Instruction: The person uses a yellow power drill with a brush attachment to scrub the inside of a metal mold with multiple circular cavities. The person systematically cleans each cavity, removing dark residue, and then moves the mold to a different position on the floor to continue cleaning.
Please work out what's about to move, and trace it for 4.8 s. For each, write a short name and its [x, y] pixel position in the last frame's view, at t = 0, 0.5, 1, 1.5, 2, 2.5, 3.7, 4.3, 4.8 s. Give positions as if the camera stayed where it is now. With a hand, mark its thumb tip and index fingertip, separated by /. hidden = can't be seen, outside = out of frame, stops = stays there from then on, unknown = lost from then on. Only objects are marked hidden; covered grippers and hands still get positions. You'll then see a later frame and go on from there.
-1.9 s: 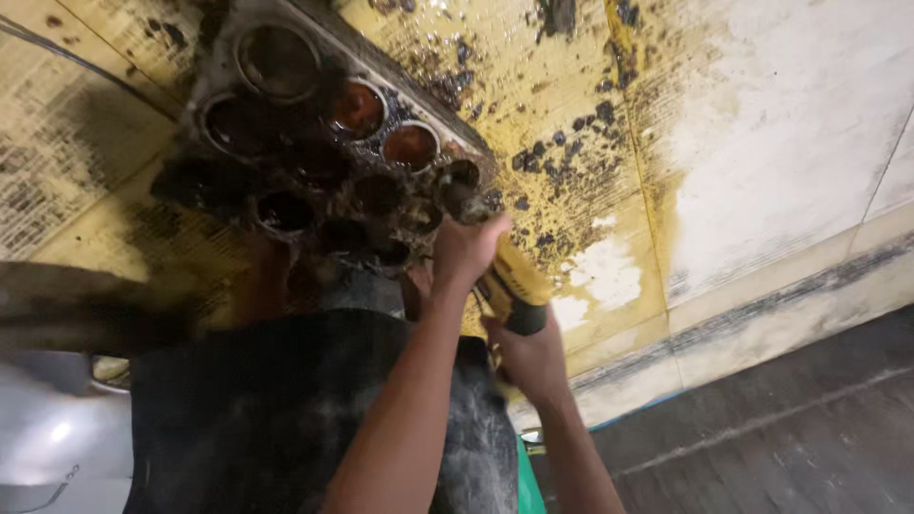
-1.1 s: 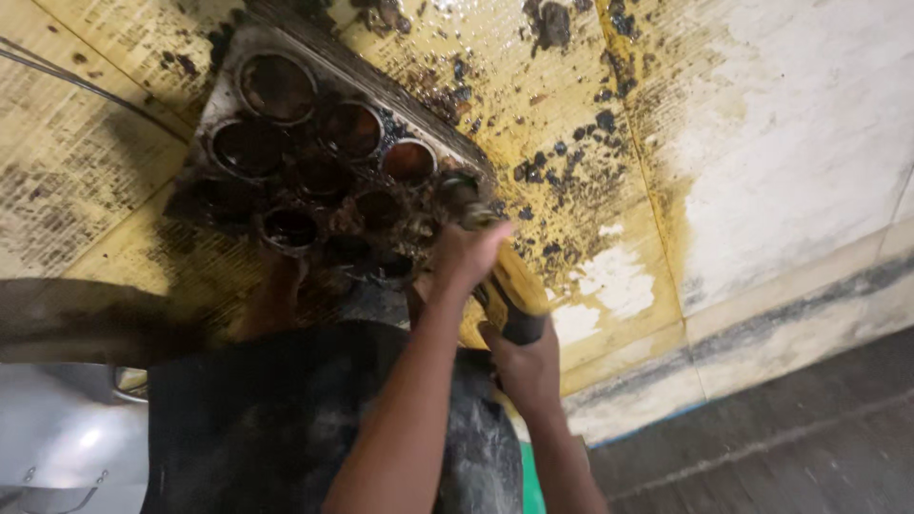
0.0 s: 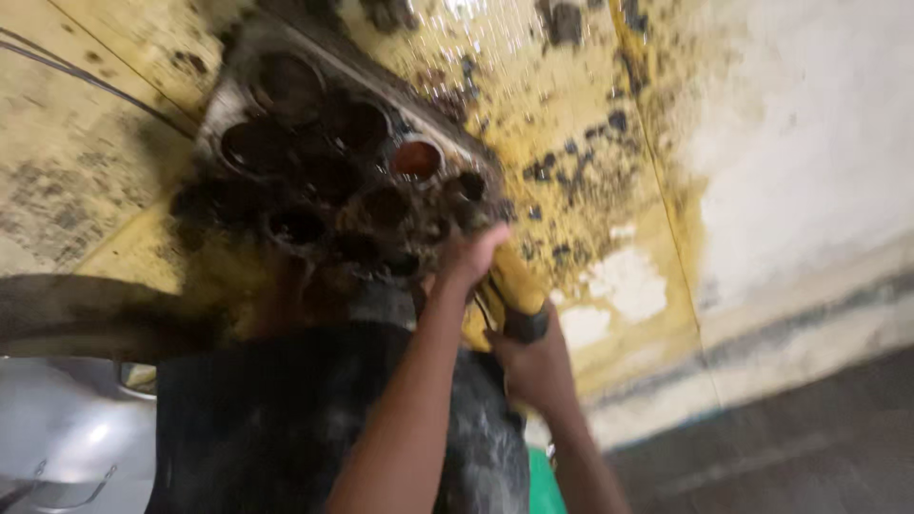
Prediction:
yellow power drill with brush attachment: [514, 286] [506, 288] [507, 295] [514, 282] [500, 294] [483, 257] [493, 261] [492, 247] [502, 237]
left hand: [509, 223]/[499, 234] [505, 231]/[501, 243] [516, 246]/[495, 258] [516, 221]/[501, 243] [496, 235]/[491, 248] [477, 190]/[472, 214] [484, 184]/[472, 210] [485, 189]/[471, 220] [491, 187]/[480, 215]
right hand: [489, 328]/[518, 280] [486, 339]/[517, 291] [484, 354]/[506, 327] [490, 333]/[506, 318] [477, 359]/[526, 289] [450, 317]/[477, 251] [468, 314]/[494, 273] [455, 319]/[473, 281] [465, 310]/[477, 287]

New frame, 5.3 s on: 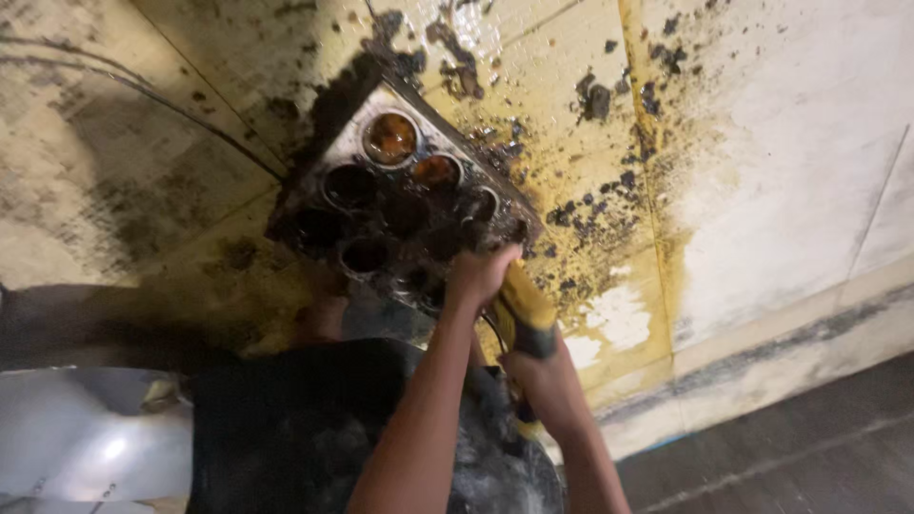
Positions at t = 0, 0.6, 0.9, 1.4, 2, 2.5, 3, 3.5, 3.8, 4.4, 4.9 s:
yellow power drill with brush attachment: [524, 303] [492, 264] [496, 266] [496, 259] [509, 253] [483, 291] [472, 245] [474, 240] [477, 236] [471, 230] [450, 232]
left hand: [518, 250]/[509, 270] [488, 205]/[477, 227] [490, 200]/[469, 226] [486, 199]/[481, 227] [492, 204]/[490, 228] [472, 219]/[475, 237] [463, 181]/[459, 212] [461, 163]/[460, 198] [466, 167]/[462, 204] [464, 179]/[467, 203] [442, 166]/[438, 190]
right hand: [505, 363]/[517, 334] [474, 321]/[494, 279] [474, 326]/[489, 284] [473, 318]/[487, 288] [475, 327]/[482, 298] [463, 363]/[485, 280] [445, 307]/[460, 274] [459, 300]/[468, 261] [459, 302]/[472, 264] [432, 311]/[440, 286] [432, 295]/[449, 254]

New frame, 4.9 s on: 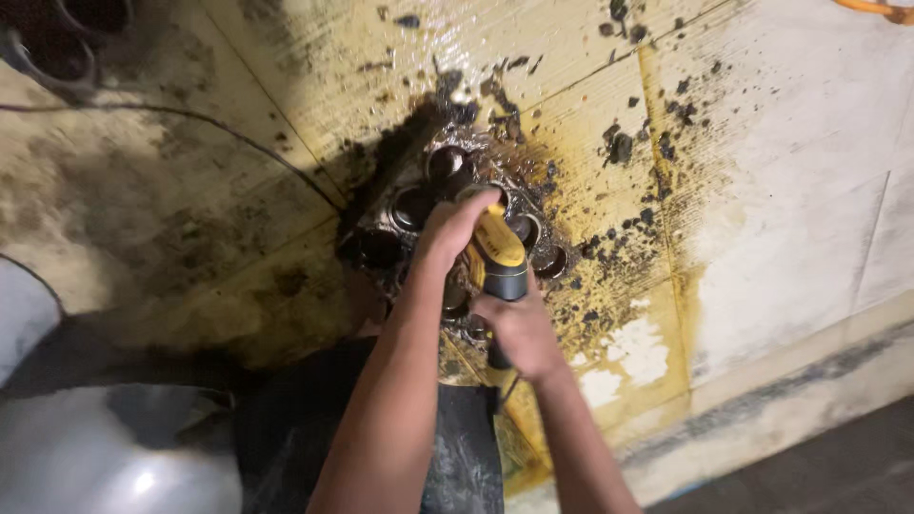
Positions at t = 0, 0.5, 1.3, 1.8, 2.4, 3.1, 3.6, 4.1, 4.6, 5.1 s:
yellow power drill with brush attachment: [497, 250] [523, 280] [464, 282] [430, 296] [419, 450] [442, 364] [415, 367] [413, 364] [428, 368] [383, 377]
metal mold tray with twelve round cavities: [64, 40] [64, 40] outside outside [383, 168] [446, 214] [484, 237] stops
left hand: [492, 191]/[484, 215] [518, 220]/[495, 235] [249, 143]/[230, 140] [268, 156]/[258, 158] [203, 135]/[172, 141] [304, 146]/[294, 131] [440, 323]/[420, 334] [431, 326]/[411, 333] [443, 326]/[419, 336] [402, 331]/[383, 331]
right hand: [482, 303]/[496, 269] [507, 323]/[514, 297] [422, 349]/[428, 344] [408, 367]/[457, 302] [404, 503]/[434, 453] [417, 423]/[448, 378] [393, 404]/[407, 377] [394, 406]/[420, 367] [407, 408]/[417, 381] [354, 427]/[402, 386]

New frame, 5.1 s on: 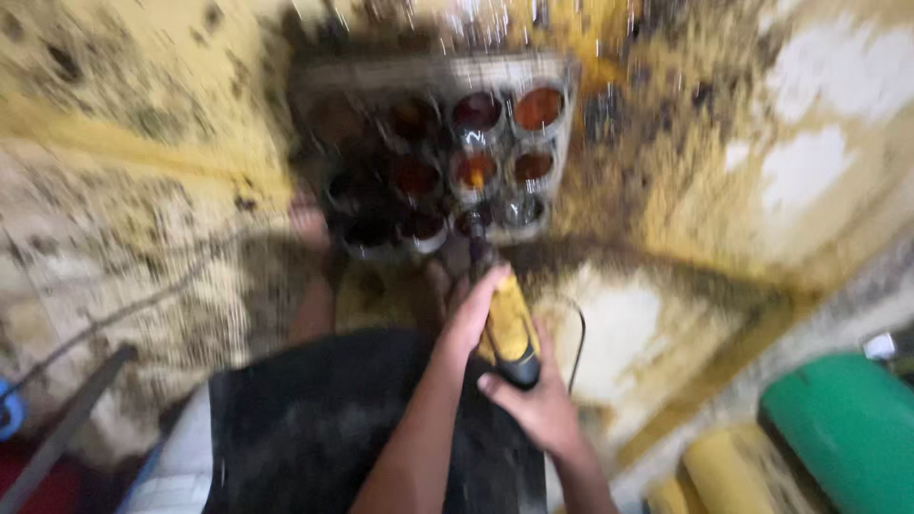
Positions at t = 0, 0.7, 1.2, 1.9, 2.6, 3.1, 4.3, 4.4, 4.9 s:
yellow power drill with brush attachment: [508, 323] [520, 307] [517, 303] [510, 315] [525, 302] [485, 294] [483, 303] [483, 305] [485, 297]
left hand: [504, 270]/[499, 271] [515, 256]/[493, 252] [517, 251]/[502, 251] [517, 261]/[480, 242] [533, 237]/[487, 216] [478, 243]/[480, 242] [473, 246]/[478, 243] [485, 251]/[479, 258] [480, 246]/[488, 246]
right hand: [486, 385]/[535, 322] [498, 355]/[513, 330] [494, 354]/[512, 312] [487, 361]/[518, 316] [505, 346]/[519, 319] [470, 353]/[511, 287] [459, 356]/[498, 289] stops

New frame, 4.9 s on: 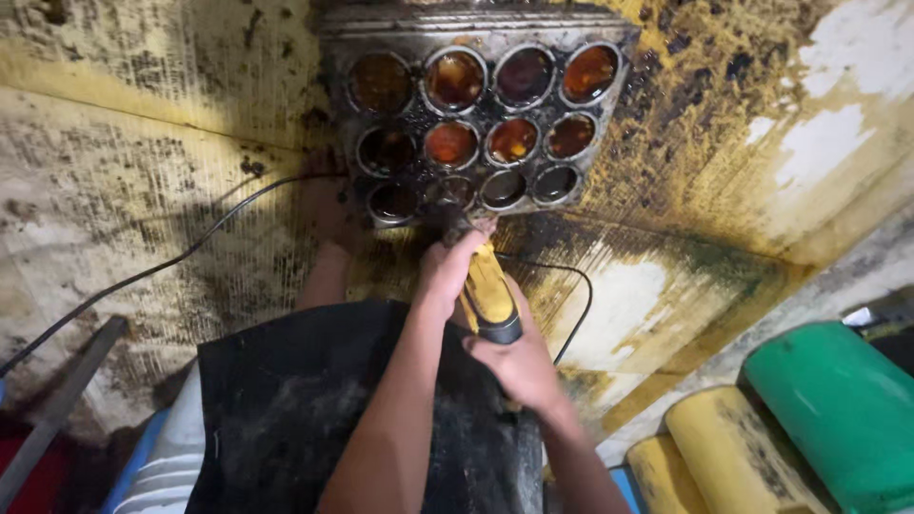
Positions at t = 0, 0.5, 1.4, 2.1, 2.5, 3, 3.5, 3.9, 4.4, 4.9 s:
yellow power drill with brush attachment: [487, 286] [494, 295] [450, 296] [453, 291] [441, 296] [447, 289] [441, 292] [434, 287] [516, 301] [521, 289]
left hand: [483, 234]/[490, 234] [489, 247]/[477, 249] [429, 247]/[440, 247] [436, 245]/[444, 250] [435, 239]/[446, 250] [438, 232]/[450, 242] [434, 244]/[448, 255] [420, 231]/[431, 237] [518, 244]/[516, 246] [528, 235]/[512, 233]
right hand: [468, 348]/[500, 281] [470, 358]/[495, 291] [441, 357]/[474, 275] [432, 360]/[460, 281] [433, 352]/[472, 277] [436, 347]/[463, 267] [427, 354]/[477, 281] [417, 338]/[454, 263] [495, 359]/[538, 290] [503, 345]/[508, 307]

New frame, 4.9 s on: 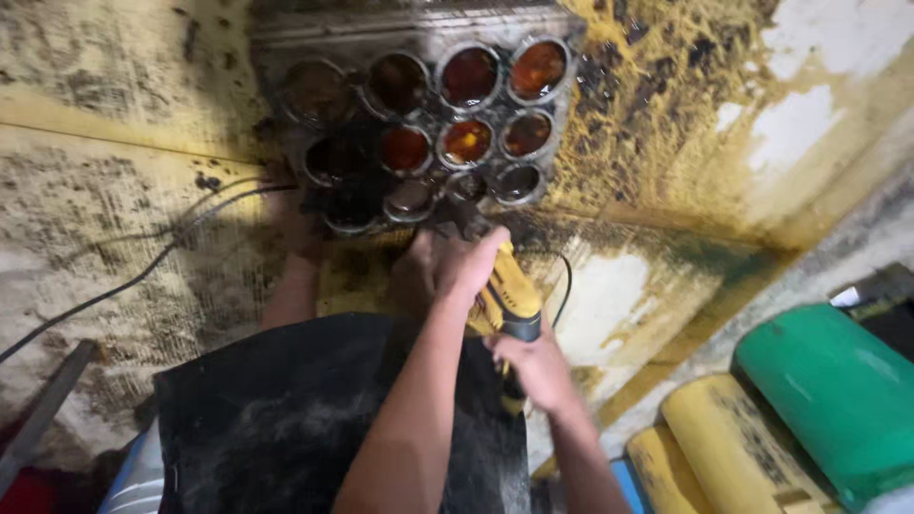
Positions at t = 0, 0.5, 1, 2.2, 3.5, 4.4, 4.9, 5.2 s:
yellow power drill with brush attachment: [507, 286] [504, 280] [509, 304] [397, 263] [403, 246] [403, 270] [395, 247] [389, 258]
left hand: [513, 230]/[498, 229] [497, 225]/[484, 227] [506, 241]/[492, 249] [391, 202]/[405, 207] [387, 187]/[403, 206] [410, 209]/[421, 232] [402, 192]/[410, 211] [400, 198]/[409, 210]
right hand: [489, 345]/[495, 305] [479, 340]/[498, 277] [484, 366]/[526, 295] [366, 327]/[418, 238] [372, 321]/[401, 240] [371, 337]/[428, 258] [363, 307]/[410, 235] [356, 321]/[392, 240]

